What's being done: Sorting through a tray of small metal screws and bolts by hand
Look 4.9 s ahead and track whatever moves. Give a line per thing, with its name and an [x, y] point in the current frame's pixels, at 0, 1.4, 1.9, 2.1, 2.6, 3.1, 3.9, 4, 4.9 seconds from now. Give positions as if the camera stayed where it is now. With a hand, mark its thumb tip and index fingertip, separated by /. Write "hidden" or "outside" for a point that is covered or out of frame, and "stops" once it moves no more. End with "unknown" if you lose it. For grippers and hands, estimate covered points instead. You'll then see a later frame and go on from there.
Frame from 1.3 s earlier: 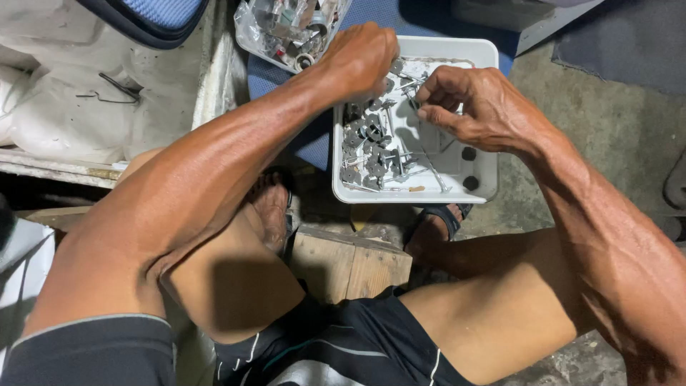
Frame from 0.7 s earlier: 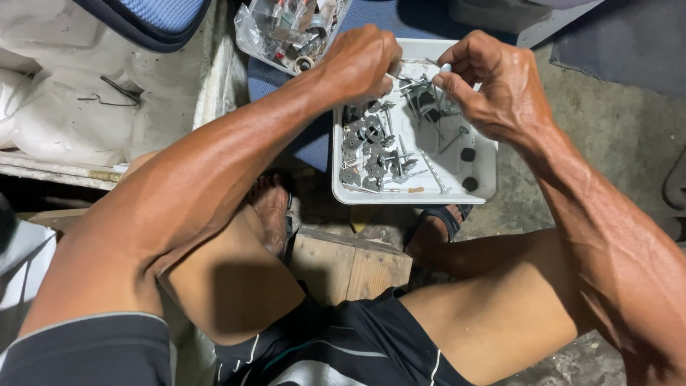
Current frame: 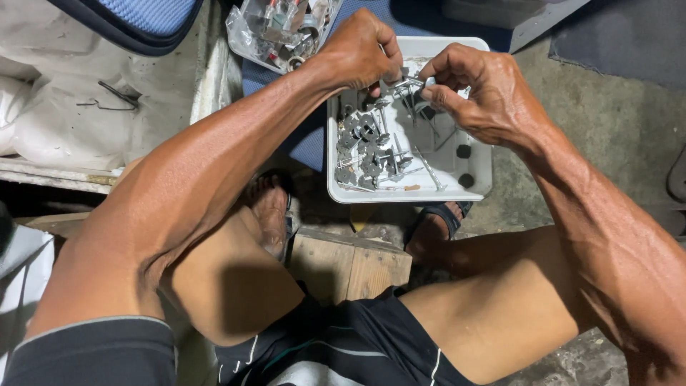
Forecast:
silver roofing nail: hidden hidden [430, 62] [427, 64] [422, 62] [414, 54] [445, 102] [439, 106] hidden
left hand: [401, 80]/[399, 77] [361, 85]/[372, 82] [396, 89]/[404, 80] [399, 87]/[404, 85] [401, 86]/[406, 76] [404, 63]/[405, 54] [364, 51]/[377, 55] [368, 45]/[366, 64] [410, 64]/[415, 67]
right hand: [425, 88]/[428, 80] [440, 124]/[437, 115] [427, 72]/[428, 37] [423, 65]/[426, 55] [423, 55]/[425, 47] [424, 54]/[416, 44] [468, 134]/[451, 119] [461, 131]/[454, 121] [451, 95]/[449, 95]

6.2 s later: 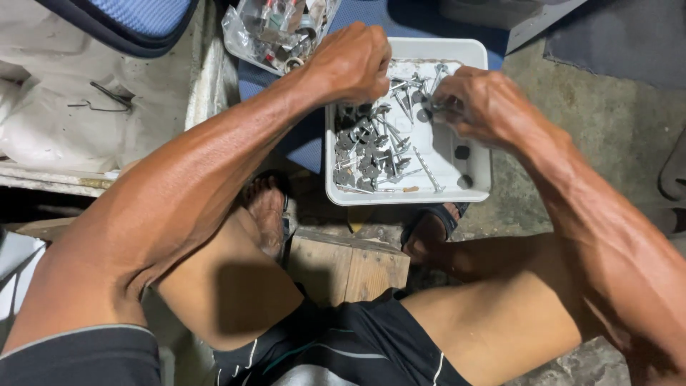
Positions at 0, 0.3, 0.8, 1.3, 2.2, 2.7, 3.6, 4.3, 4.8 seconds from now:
silver roofing nail: hidden [445, 101] [462, 85] [455, 92] [454, 79] [448, 83] [437, 90] hidden hidden
left hand: [368, 77]/[370, 84] [422, 108]/[421, 108] [432, 102]/[438, 105] [437, 87]/[435, 85] [412, 88]/[417, 96] [370, 81]/[398, 92] [430, 94]/[425, 83] [374, 57]/[387, 71] [384, 65]/[394, 73]
right hand: [447, 116]/[443, 109] [461, 98]/[459, 95] [476, 92]/[476, 92] [467, 95]/[466, 99] [473, 101]/[463, 98] [478, 111]/[470, 104] [448, 103]/[448, 103] [444, 85]/[441, 85] [446, 99]/[447, 102]

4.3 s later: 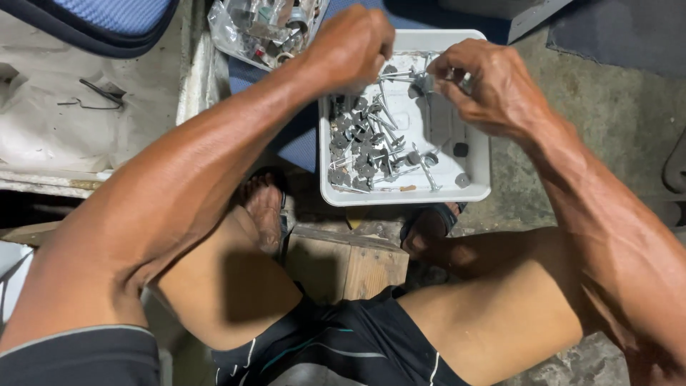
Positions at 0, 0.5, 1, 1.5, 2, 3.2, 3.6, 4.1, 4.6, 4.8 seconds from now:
silver roofing nail: hidden hidden [425, 71] [432, 53] [411, 105] hidden hidden hidden hidden hidden
silver roofing nail: hidden hidden hidden hidden hidden hidden [406, 36] [455, 31] [471, 71] [468, 74]
left hand: [369, 52]/[383, 67] [380, 60]/[390, 68] [411, 69]/[414, 65] [415, 42]/[423, 44] [380, 46]/[393, 56] [345, 54]/[353, 52] [360, 43]/[370, 44] [413, 77]/[404, 83] [403, 80]/[415, 90] [400, 91]/[413, 91]
right hand: [441, 81]/[438, 81] [444, 96]/[445, 98] [446, 87]/[443, 79] [424, 68]/[435, 50] [408, 104]/[418, 99] [402, 83]/[380, 77] [416, 49]/[413, 52] [457, 28]/[459, 36] [476, 73]/[469, 78] [472, 79]/[470, 81]

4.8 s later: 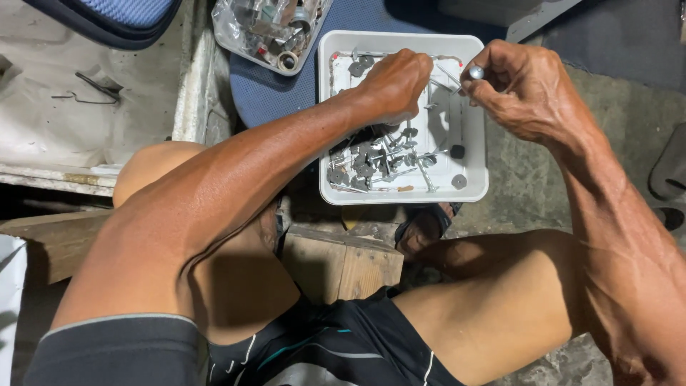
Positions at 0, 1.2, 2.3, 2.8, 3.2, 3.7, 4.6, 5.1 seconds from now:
dark round rubber washer: [459, 181] [459, 181] [476, 149] [478, 113] [427, 60] [432, 56] hidden hidden
silver roofing nail: [469, 78] [433, 54] [477, 55] [486, 25] [454, 59] [449, 63] hidden hidden
left hand: [401, 94]/[415, 94] [424, 56]/[434, 61] [463, 171]/[449, 171] [467, 132]/[474, 129] [422, 65]/[418, 58] [427, 65]/[423, 56] [346, 39]/[363, 64] [372, 66]/[378, 66]
right hand: [474, 83]/[471, 85] [437, 53]/[429, 24] [492, 57]/[478, 54] [498, 24]/[497, 32] [476, 63]/[470, 62] [463, 67]/[464, 60] [437, 80]/[428, 82] [445, 61]/[464, 26]

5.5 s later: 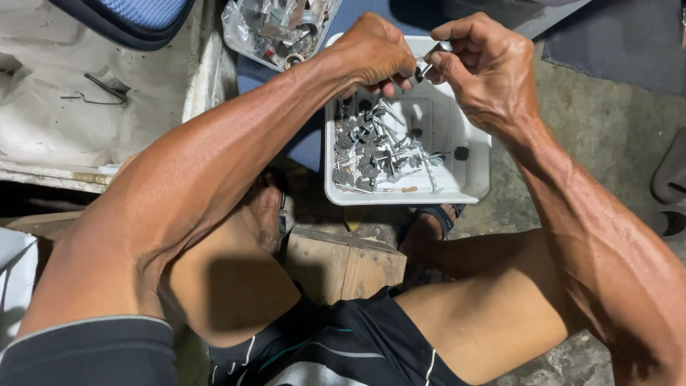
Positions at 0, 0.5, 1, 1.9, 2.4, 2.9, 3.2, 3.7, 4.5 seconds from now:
silver roofing nail: [434, 56] [419, 45] [444, 56] hidden hidden hidden hidden hidden hidden
silver roofing nail: hidden hidden hidden hidden hidden [453, 60] [443, 64] [438, 55] [447, 78]
left hand: [410, 73]/[411, 71] [415, 44]/[423, 45] [371, 32]/[384, 55] [354, 56]/[370, 58] [370, 68]/[379, 73] [363, 48]/[370, 73] [366, 61]/[371, 80] [417, 68]/[417, 69] [422, 94]/[416, 85]
right hand: [432, 53]/[435, 41] [428, 39]/[417, 34] [462, 54]/[444, 48] [458, 72]/[449, 46] [453, 69]/[446, 44] [451, 67]/[431, 49] [445, 69]/[437, 53] [440, 49]/[447, 40] [469, 82]/[462, 68]

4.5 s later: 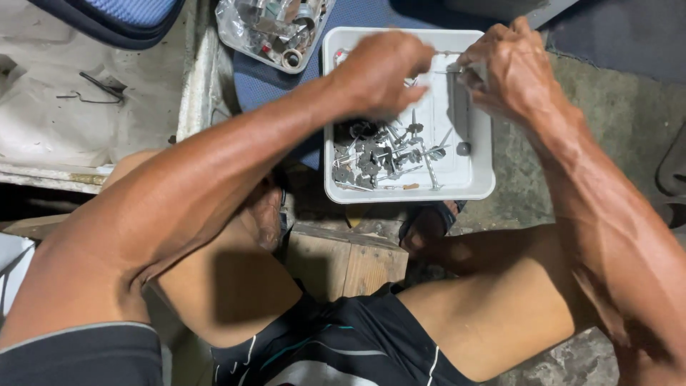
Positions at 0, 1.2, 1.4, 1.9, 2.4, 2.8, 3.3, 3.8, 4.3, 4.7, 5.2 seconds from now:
black rubber washer: [463, 149] [485, 114] [490, 115] [446, 49] [444, 51] [449, 52] [456, 68] hidden hidden hidden hidden
silver roofing nail: [450, 71] [489, 31] [501, 31] [472, 57] [455, 61] [449, 61] [451, 78] [427, 60] [427, 60] hidden hidden
left hand: [425, 88]/[419, 78] [467, 136]/[465, 142] [467, 130]/[472, 141] [446, 40]/[444, 42] [448, 42]/[443, 46] [448, 42]/[450, 47] [456, 63]/[456, 68] [359, 147]/[348, 126] [350, 70]/[368, 91] [363, 63]/[370, 69] [362, 105]/[365, 120]
right hand: [474, 75]/[466, 60] [507, 49]/[506, 50] [515, 47]/[511, 51] [494, 71]/[489, 68] [472, 75]/[472, 70] [451, 64]/[461, 60] [444, 86]/[470, 84] [395, 187]/[377, 149] [454, 95]/[452, 69] [404, 144]/[411, 141] [440, 83]/[445, 83]

